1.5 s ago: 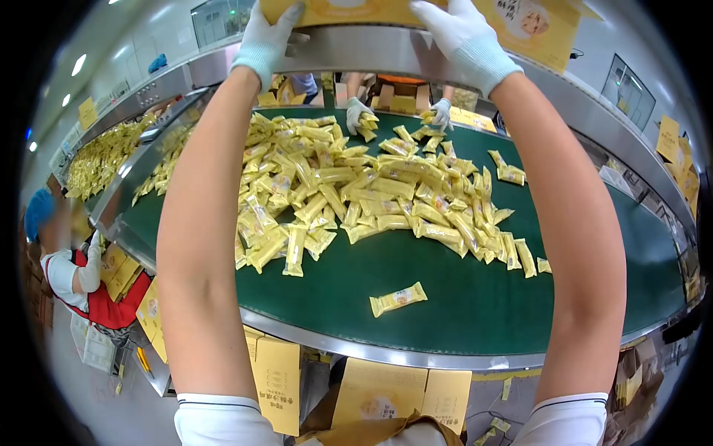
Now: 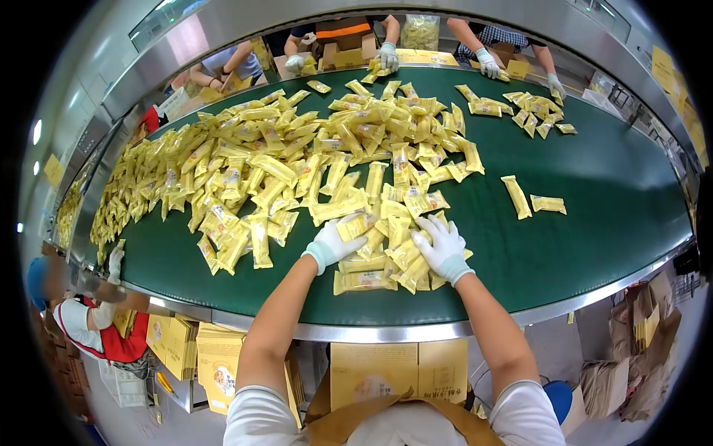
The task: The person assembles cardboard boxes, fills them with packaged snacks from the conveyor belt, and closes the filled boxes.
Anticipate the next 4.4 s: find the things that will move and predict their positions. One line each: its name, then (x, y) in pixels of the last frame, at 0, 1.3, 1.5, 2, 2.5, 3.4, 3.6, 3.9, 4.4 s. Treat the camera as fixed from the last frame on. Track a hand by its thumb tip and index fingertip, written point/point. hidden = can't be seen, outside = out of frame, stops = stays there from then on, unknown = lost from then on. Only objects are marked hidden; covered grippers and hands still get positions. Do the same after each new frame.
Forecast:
yellow cardboard box: (399, 375) (414, 424) (435, 416) (387, 422) (377, 413) (399, 395) (394, 405) (381, 388) (365, 401)
left hand: (364, 242)/(357, 215) (317, 431)/(359, 424) outside outside/(331, 440) (375, 400)/(386, 379) (331, 418)/(347, 352) (339, 392)/(373, 382) (352, 366)/(349, 366) (318, 386)/(326, 375)
right hand: (413, 238)/(421, 221) (521, 380)/(529, 352) (513, 377)/(520, 353) (457, 410)/(461, 402) outside/(415, 396) (454, 372)/(462, 347) (452, 398)/(478, 364) (393, 407)/(424, 370) (419, 391)/(439, 364)

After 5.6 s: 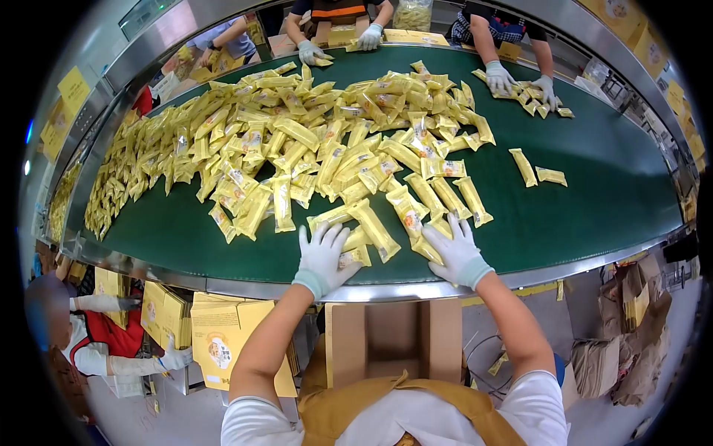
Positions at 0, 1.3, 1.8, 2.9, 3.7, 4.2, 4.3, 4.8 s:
bunch of yellow snack packets: (348, 248) (369, 237) (370, 247) (335, 235) (284, 266) (366, 338) (366, 338) (353, 323)
bunch of yellow snack packets: (435, 241) (394, 204) (422, 231) (400, 231) (371, 348) (362, 355) (361, 357) (355, 361)
left hand: (353, 266)/(346, 231) (371, 247)/(380, 233) (371, 251)/(374, 243) (336, 265)/(331, 221) (265, 276)/(290, 232) (372, 349)/(381, 314) (369, 338)/(382, 312) (341, 343)/(355, 327)
right hand: (434, 265)/(425, 229) (390, 212)/(398, 199) (431, 241)/(433, 229) (393, 256)/(403, 218) (390, 362)/(358, 318) (366, 383)/(358, 358) (365, 383)/(360, 359) (373, 356)/(361, 353)

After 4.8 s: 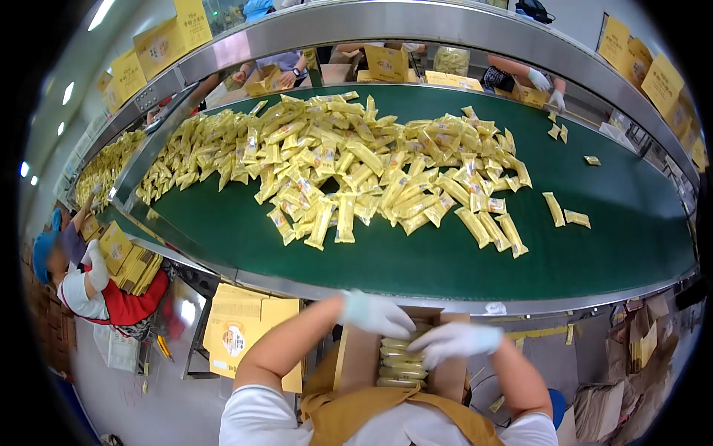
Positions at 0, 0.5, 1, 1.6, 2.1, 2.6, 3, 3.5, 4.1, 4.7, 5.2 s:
bunch of yellow snack packets: hidden (342, 219) (368, 262) (391, 261) (370, 260) (362, 263) (355, 258) (367, 250) (360, 256) (367, 318) (383, 332)
bunch of yellow snack packets: hidden (477, 230) (448, 270) (465, 256) (463, 241) (458, 259) (417, 287) (429, 276) (428, 260) (363, 373) (364, 378)
left hand: (400, 339)/(409, 329) (360, 228)/(340, 205) (367, 278)/(361, 252) (391, 283)/(390, 256) (360, 262)/(370, 249) (360, 283)/(362, 240) (348, 282)/(353, 241) (354, 271)/(366, 234) (360, 281)/(351, 228) (360, 357)/(370, 291) (381, 340)/(391, 310)
right hand: (428, 352)/(413, 351) (454, 234)/(475, 209) (448, 288)/(450, 264) (466, 277)/(469, 255) (468, 251)/(470, 241) (444, 276)/(468, 255) (411, 307)/(416, 283) (419, 298)/(433, 265) (417, 284)/(438, 230) (368, 383)/(356, 352) (372, 380)/(363, 362)

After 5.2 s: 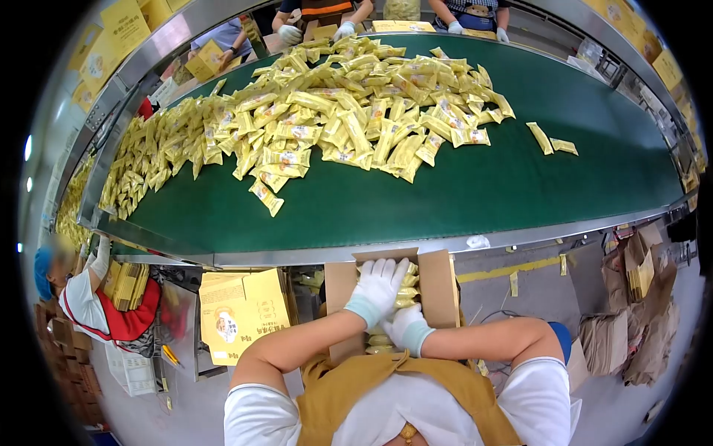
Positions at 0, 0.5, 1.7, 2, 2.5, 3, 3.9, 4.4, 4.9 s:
bunch of yellow snack packets: (394, 283) (376, 279) stops
bunch of yellow snack packets: hidden hidden (439, 196) (417, 186) (398, 204) (423, 177) (351, 274) (343, 329) (342, 332)
left hand: (398, 290)/(402, 256) (334, 233)/(334, 235) (279, 224)/(267, 214) (276, 225)/(268, 215) (273, 225)/(265, 216) (271, 226)/(265, 216) (236, 357)/(273, 346) (159, 406)/(192, 440) (186, 421)/(226, 409)
right hand: (396, 334)/(382, 318) (404, 197)/(406, 201) (452, 214)/(455, 194) (416, 202)/(430, 180) (406, 216)/(408, 186) (425, 196)/(435, 168) (382, 304)/(372, 234) (362, 343)/(341, 301) (357, 343)/(337, 297)

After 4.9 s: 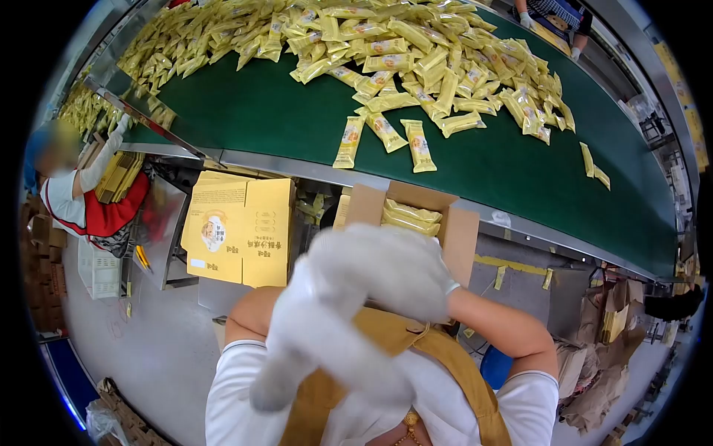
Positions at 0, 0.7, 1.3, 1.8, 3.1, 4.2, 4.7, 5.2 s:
yellow cardboard box: (412, 240) (400, 250) (435, 224) (387, 69) hidden hidden hidden hidden
yellow cardboard box: hidden hidden (385, 255) (385, 255) (385, 255) (421, 260) (417, 250) (364, 246)
bunch of yellow snack packets: (399, 271) (399, 276) (420, 246) (322, 49) hidden hidden hidden hidden
left hand: (288, 426)/(375, 382) (320, 197)/(334, 198) (380, 274)/(369, 220) (333, 128)/(295, 71) (329, 220)/(312, 211) (331, 298)/(363, 304) (322, 296)/(346, 287) (367, 260)/(363, 251)
right hand: (395, 288)/(391, 232) (425, 206)/(443, 191) (500, 212)/(503, 217) (515, 106)/(497, 89) (443, 244)/(455, 247) (500, 258)/(507, 242) (454, 243)/(466, 231) (370, 284)/(397, 249)

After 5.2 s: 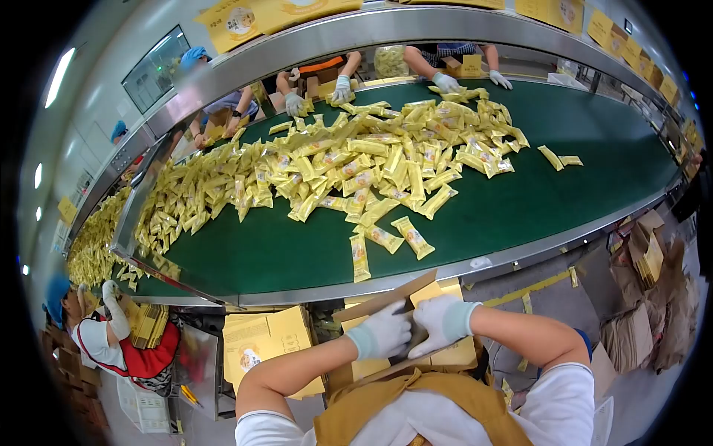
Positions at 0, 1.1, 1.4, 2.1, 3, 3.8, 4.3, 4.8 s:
yellow cardboard box: (403, 332) (414, 312) (407, 321) (393, 329) (383, 327) stops
bunch of yellow snack packets: hidden hidden hidden hidden (320, 207) (320, 247) (354, 228) (357, 247)
bunch of yellow snack packets: hidden hidden hidden hidden (410, 204) (410, 263) (424, 229) (387, 216)
left hand: (409, 341)/(403, 336) (365, 320)/(391, 312) (373, 327)/(373, 329) (347, 335)/(338, 317) (354, 207)/(345, 203) (324, 255)/(313, 243) (364, 233)/(350, 229) (364, 264)/(345, 241)
right hand: (418, 356)/(429, 323) (464, 296)/(479, 268) (435, 315)/(442, 277) (442, 311)/(449, 290) (395, 199)/(410, 181) (417, 273)/(417, 257) (418, 235)/(431, 226) (390, 232)/(397, 219)

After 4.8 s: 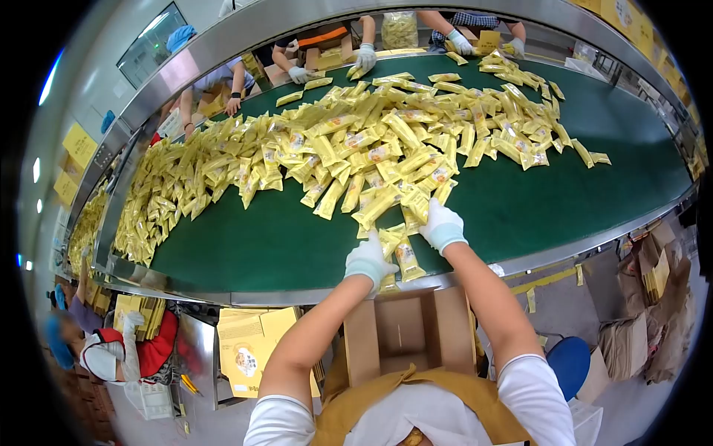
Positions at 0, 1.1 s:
bunch of yellow snack packets: (387, 245) (347, 267)
bunch of yellow snack packets: (420, 210) (416, 240)
left hand: (394, 266)/(372, 237) (355, 288)/(334, 243)
right hand: (423, 228)/(431, 213) (413, 251)/(433, 208)

